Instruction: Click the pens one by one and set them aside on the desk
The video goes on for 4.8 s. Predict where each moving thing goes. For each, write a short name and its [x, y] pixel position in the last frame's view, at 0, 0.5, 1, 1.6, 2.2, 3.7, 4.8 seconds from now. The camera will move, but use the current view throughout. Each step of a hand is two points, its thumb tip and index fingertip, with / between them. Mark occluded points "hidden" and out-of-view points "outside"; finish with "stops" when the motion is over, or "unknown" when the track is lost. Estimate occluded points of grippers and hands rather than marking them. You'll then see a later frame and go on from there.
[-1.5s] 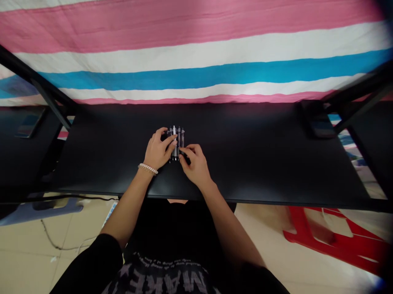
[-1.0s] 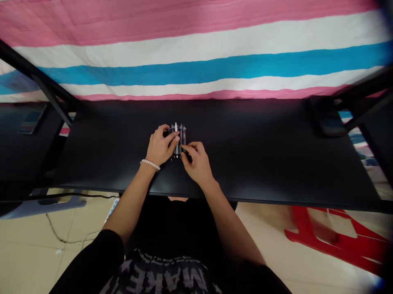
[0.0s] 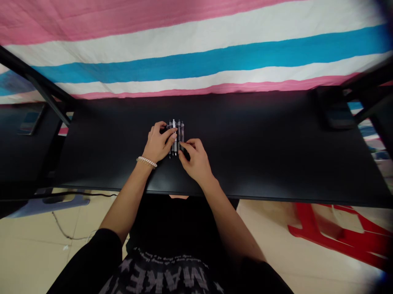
gray patterned click pen: [182, 136] [182, 136] [193, 139] [178, 125] [168, 119] stops
left hand: [175, 135]/[176, 129] [166, 130]/[167, 125] [162, 130]/[161, 128] [171, 108]/[174, 110] [164, 112]/[163, 115] [153, 109]/[153, 111] [164, 111]/[162, 112]
right hand: [181, 151]/[177, 144] [185, 149]/[180, 144] [194, 152]/[191, 146] [184, 137]/[183, 136] [180, 128]/[178, 122] [183, 125]/[182, 125] [180, 125]/[181, 127]

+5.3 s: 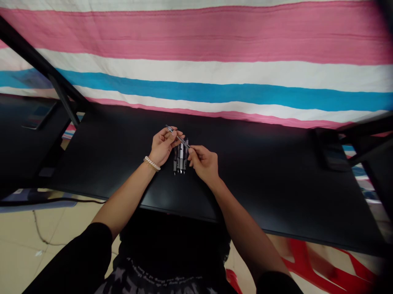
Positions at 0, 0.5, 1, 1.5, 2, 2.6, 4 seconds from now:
gray patterned click pen: [179, 137] [150, 141] [142, 129] [141, 132] [139, 136] stops
gray patterned click pen: [185, 158] [185, 158] [185, 158] [199, 149] [184, 143] [182, 140] [179, 140]
left hand: [178, 131]/[176, 130] [136, 115]/[146, 124] [151, 128]/[140, 115] [151, 129]/[145, 120] [180, 133]/[177, 132] [175, 129]/[173, 129] [172, 126]/[171, 128]
right hand: [189, 148]/[188, 149] [189, 150]/[187, 156] [186, 159]/[185, 150] [196, 155]/[196, 155] [188, 151]/[184, 151] [187, 152]/[188, 144] [186, 151]/[185, 149]

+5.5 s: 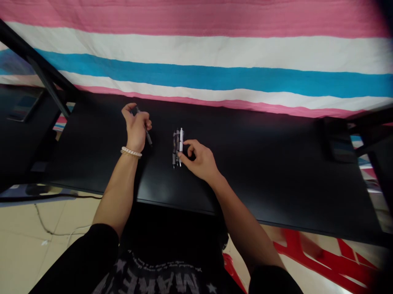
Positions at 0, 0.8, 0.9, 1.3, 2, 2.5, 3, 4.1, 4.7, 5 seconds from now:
white click pen: [181, 145] [181, 137] [178, 137] [178, 131] [177, 131] [176, 131] [168, 126] [177, 130] stops
left hand: [145, 109]/[140, 104] [171, 118]/[170, 114] [177, 122]/[178, 118] [173, 118]/[171, 118] [168, 117]/[169, 115] [166, 116]/[166, 115] [155, 111]/[156, 113] [167, 117]/[167, 116] stops
right hand: [181, 153]/[183, 146] [182, 151]/[185, 147] [179, 152]/[183, 146] [186, 143]/[185, 141] [187, 143]/[184, 137] [188, 142]/[185, 137] [188, 143]/[187, 141] [188, 143]/[188, 140] [188, 144]/[186, 141] [185, 146]/[185, 140]

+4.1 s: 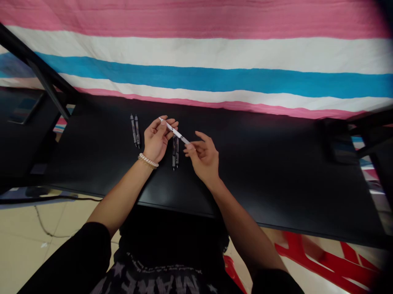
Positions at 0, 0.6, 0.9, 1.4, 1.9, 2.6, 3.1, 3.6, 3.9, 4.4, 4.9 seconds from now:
white click pen: [176, 132] [177, 134] [177, 134] [173, 139] [157, 141] [149, 134] [143, 129] stops
gray patterned click pen: [177, 151] [177, 151] [177, 151] [177, 151] [177, 151] [185, 145] [187, 139] [177, 136] [177, 133] [178, 135] [173, 133]
left hand: [166, 119]/[166, 118] [167, 120]/[167, 118] [167, 119]/[167, 118] [165, 115]/[169, 117] [151, 112]/[160, 115] [156, 130]/[158, 118] [175, 126]/[171, 123] [172, 120]/[171, 121] [171, 120]/[169, 122] [172, 120]/[170, 121] [163, 115]/[162, 119]
right hand: [187, 145]/[187, 142] [187, 146]/[186, 143] [185, 148]/[184, 142] [180, 152]/[180, 150] [181, 152]/[180, 151] [181, 160]/[179, 157] [188, 152]/[188, 152] [184, 147]/[182, 148] [189, 144]/[187, 140] [188, 142]/[186, 140] [185, 148]/[187, 146]

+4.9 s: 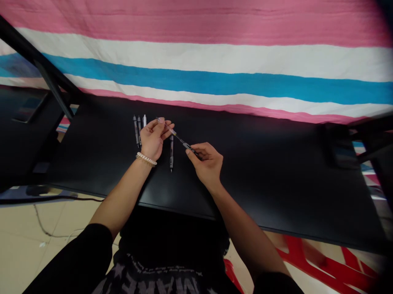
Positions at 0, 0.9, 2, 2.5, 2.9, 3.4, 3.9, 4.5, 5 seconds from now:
gray patterned click pen: [176, 135] [179, 136] [158, 140] [157, 120] [156, 120] stops
dark patterned click pen: [171, 153] [171, 153] [171, 153] [176, 149] [177, 143] [179, 137] [178, 134] [177, 136] [180, 138]
left hand: [166, 117]/[165, 120] [173, 120]/[171, 122] [151, 111]/[156, 120] [159, 135]/[162, 122] [166, 124]/[164, 120] [174, 122]/[173, 123] [170, 120]/[170, 121] [172, 121]/[170, 122] [176, 123]/[175, 123]
right hand: [187, 149]/[189, 148] [189, 146]/[188, 145] [184, 151]/[183, 149] [175, 162]/[174, 165] [180, 154]/[182, 152] [186, 148]/[183, 145] [183, 150]/[185, 145] [186, 148]/[183, 144] [185, 149]/[187, 149]

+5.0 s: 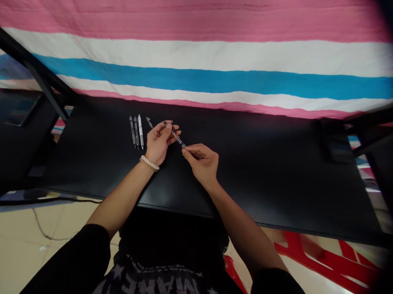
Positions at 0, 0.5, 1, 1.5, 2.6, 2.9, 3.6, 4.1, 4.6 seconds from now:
white click pen: [141, 131] [141, 131] [141, 131] [141, 131] [162, 124] [168, 122] [181, 146] [186, 144] [182, 152]
dark patterned click pen: [177, 137] [174, 134] [173, 138] [161, 145] hidden hidden hidden hidden hidden
left hand: [173, 122]/[172, 123] [166, 119]/[165, 120] [169, 120]/[167, 121] [153, 118]/[158, 122] [154, 134]/[141, 118] [173, 133]/[170, 125] [198, 151]/[193, 151] [195, 137]/[190, 141] [183, 140]/[181, 134]
right hand: [182, 149]/[184, 149] [181, 149]/[182, 143] [180, 149]/[179, 151] [182, 148]/[180, 153] [180, 152]/[179, 157] [175, 158]/[179, 143] [171, 164]/[175, 144] [182, 147]/[181, 145] [184, 146]/[183, 153]

